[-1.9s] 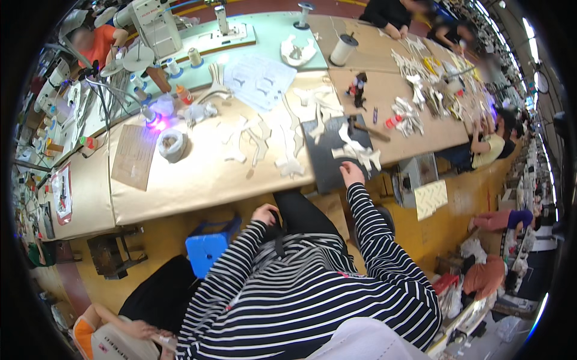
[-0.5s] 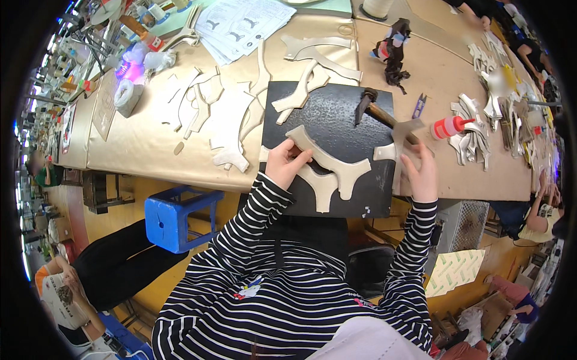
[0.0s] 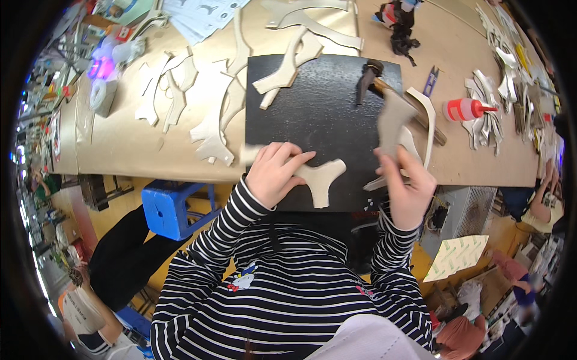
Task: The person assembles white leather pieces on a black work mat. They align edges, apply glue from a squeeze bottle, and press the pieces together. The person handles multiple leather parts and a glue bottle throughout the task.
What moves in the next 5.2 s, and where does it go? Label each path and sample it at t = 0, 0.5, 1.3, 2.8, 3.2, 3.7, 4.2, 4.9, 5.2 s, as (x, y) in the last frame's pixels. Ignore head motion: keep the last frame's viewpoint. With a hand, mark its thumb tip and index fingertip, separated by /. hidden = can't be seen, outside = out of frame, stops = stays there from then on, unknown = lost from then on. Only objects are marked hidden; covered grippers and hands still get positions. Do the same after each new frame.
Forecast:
wide Y-shaped white leather piece: (302, 171) (303, 192) (255, 141) stops
wide Y-shaped white leather piece: (390, 130) (358, 117) (359, 133) stops
narrow white leather strap piece: (408, 144) (408, 144) (394, 171) (351, 156) (343, 152) stops
left hand: (301, 178)/(311, 151) (302, 208)/(318, 180) (267, 161)/(245, 138) (317, 159)/(321, 142) stops
right hand: (382, 159)/(387, 140) (373, 142)/(374, 116) (417, 173)/(417, 156) (355, 164)/(358, 155) (346, 163)/(349, 151) (345, 161)/(347, 150) stops

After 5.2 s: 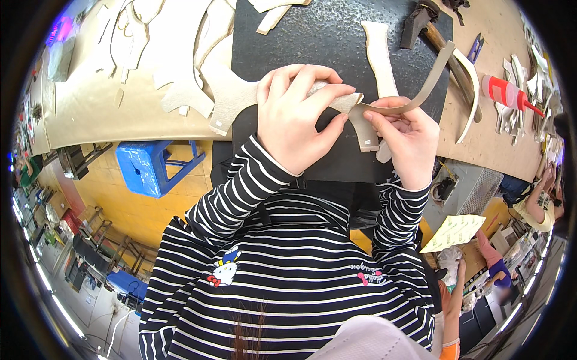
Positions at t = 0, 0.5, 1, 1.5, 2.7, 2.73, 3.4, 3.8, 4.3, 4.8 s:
narrow white leather strap piece: (380, 109) (379, 109) (379, 109) (379, 109) (354, 148) (354, 148) (352, 145) stops
purple thread snips: (475, 49) (475, 49) (475, 49) (475, 49) (479, 53) (480, 50) (392, 113) (377, 103) (375, 102) (425, 72)
left hand: (336, 115)/(349, 90) (338, 115)/(348, 92) (337, 116)/(347, 94) (343, 114)/(348, 92) (335, 117)/(341, 119) stops
right hand: (369, 115)/(373, 103) (367, 115)/(374, 104) (367, 113)/(374, 103) (367, 114)/(375, 103) (468, 38)/(476, 47) (474, 38)/(480, 45) (375, 112)/(371, 90) (368, 108)/(364, 97) (367, 107)/(364, 98) (435, 63)/(437, 43)

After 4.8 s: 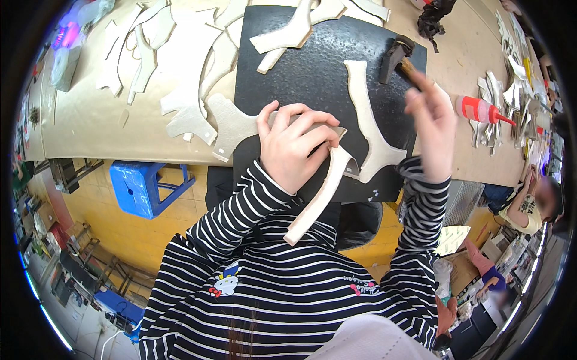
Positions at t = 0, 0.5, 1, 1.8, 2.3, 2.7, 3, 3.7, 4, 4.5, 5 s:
wide Y-shaped white leather piece: (251, 125) (250, 125) (250, 125) (251, 126) (250, 126) (251, 126) (252, 126) (264, 120) (262, 119) stops
narrow white leather strap piece: (337, 167) (348, 151) (367, 135) (366, 134) (366, 132) (366, 131) (364, 128) (359, 125) (359, 125) (358, 124) (353, 129)
wooden-handled hammer: (407, 67) (407, 67) (407, 67) (407, 67) (407, 67) (407, 67) (407, 67) (408, 69) (464, 87) (418, 137) (394, 155)
purple thread snips: (401, 101) (438, 77) stops
left hand: (324, 143)/(328, 144) (326, 143)/(330, 139) (329, 144)/(337, 123) (329, 142)/(336, 126) (328, 144)/(335, 127) (325, 142)/(334, 128) (327, 143)/(335, 126) (321, 161)/(336, 138) (316, 165)/(330, 145) (311, 154)/(321, 133) (311, 156)/(321, 135)
right hand: (409, 93)/(411, 74) (347, 182)/(345, 138) (350, 139)/(352, 131) (351, 136)/(354, 131) (351, 133)/(353, 128) (351, 131)/(354, 127) (350, 129)/(354, 126) (413, 82)/(419, 69) (454, 95)/(464, 80) (412, 157)/(417, 140) (380, 161)/(386, 142)

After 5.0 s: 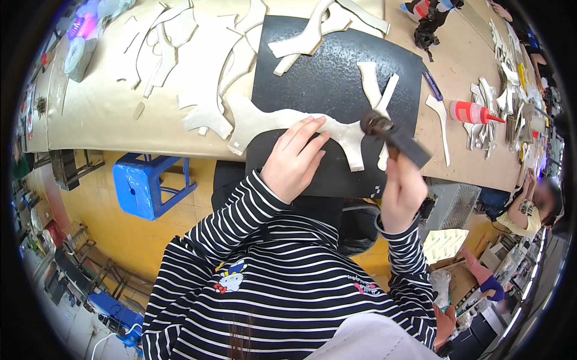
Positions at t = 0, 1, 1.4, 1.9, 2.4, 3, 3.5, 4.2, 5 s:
wide Y-shaped white leather piece: (270, 120) (272, 119) (264, 136) (310, 164) (307, 171) (320, 185) (426, 123) (337, 135) (303, 130)
narrow white leather strap piece: (356, 130) (360, 128) (361, 139) (339, 155) (345, 169) (356, 176) (457, 140) (399, 154) (360, 129)
wooden-handled hammer: (394, 148) (367, 164) (434, 113) (437, 122) stops
left hand: (318, 154)/(327, 134) (322, 149)/(332, 127) (328, 144)/(334, 133) (324, 136)/(336, 124) (320, 142)/(333, 128) (316, 142)/(306, 108) (369, 164)/(381, 150) (363, 166)/(372, 165) (338, 152)/(343, 144)
right hand: (381, 156)/(386, 139) (367, 177)/(368, 151) (436, 123)/(443, 106) (343, 170)/(345, 168) (338, 182)/(323, 180) (344, 196)/(335, 187) (453, 156)/(441, 134) (392, 175)/(375, 153) (348, 162)/(360, 148)

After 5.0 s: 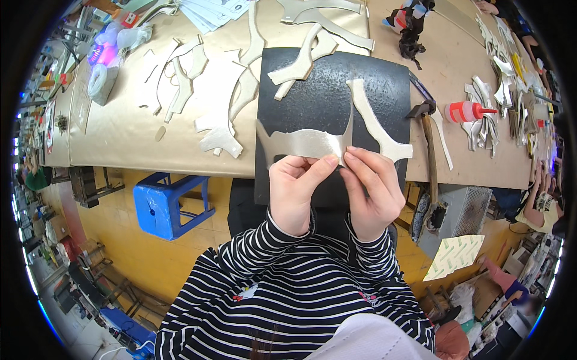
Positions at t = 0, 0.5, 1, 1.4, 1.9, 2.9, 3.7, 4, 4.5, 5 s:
wide Y-shaped white leather piece: (298, 143) (294, 152) (291, 164) (298, 157) (302, 159) (308, 153) (288, 151) (196, 144) (170, 139) (170, 138)
wide Y-shaped white leather piece: (373, 125) (373, 125) (373, 125) (373, 125) (373, 125) (373, 125) (372, 129) (361, 137) (352, 137) (350, 127)
narrow white leather strap piece: (347, 138) (337, 146) (341, 146) (342, 146) (346, 149) (351, 146) (333, 144) (226, 119) (199, 131) (201, 131)
left hand: (329, 159)/(334, 152) (331, 166)/(331, 156) (335, 175)/(334, 161) (332, 169)/(332, 156) (333, 172)/(333, 165) (327, 170)/(336, 170) (312, 156)/(314, 157) (199, 153)/(205, 156) (183, 148)/(188, 158) (360, 173)/(371, 146)
right hand: (341, 169)/(348, 154) (344, 171)/(348, 159) (344, 170)/(349, 161) (344, 171)/(350, 158) (347, 173)/(354, 167) (351, 176)/(355, 163) (384, 152)/(391, 136) (364, 161)/(376, 138) (434, 130)/(445, 125) (432, 134)/(439, 131)

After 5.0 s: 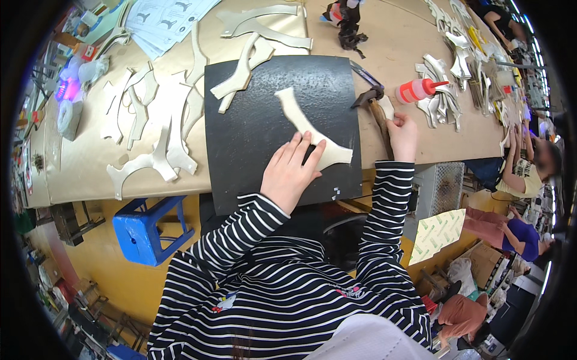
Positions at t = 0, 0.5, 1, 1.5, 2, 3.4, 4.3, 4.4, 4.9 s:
wide Y-shaped white leather piece: (305, 128) (248, 106) (242, 116) (251, 107) (240, 142) (301, 201) (289, 186) (245, 182) (239, 132)
narrow white leather strap piece: (387, 107) (404, 120) (420, 110) (314, 126) (309, 135) (311, 128) (311, 128) (311, 128) (313, 142)
purple thread snips: (366, 76) (366, 76) (366, 76) (366, 76) (366, 76) (288, 167) (335, 151) (360, 92) (362, 68)
left hand: (316, 170)/(321, 142) (246, 136)/(258, 128) (229, 156)/(248, 171) (252, 123)/(251, 106) (250, 156)/(259, 144) (278, 173)/(284, 167) (251, 159)/(264, 151) (202, 165)/(210, 138) (282, 156)/(288, 141)
right hand: (389, 120)/(396, 115) (413, 129)/(419, 119) (423, 117)/(425, 105) (327, 152)/(330, 138) (318, 145)/(320, 133) (295, 173)/(284, 180) (338, 125)/(327, 126) (355, 94)/(359, 86) (331, 144)/(332, 139)

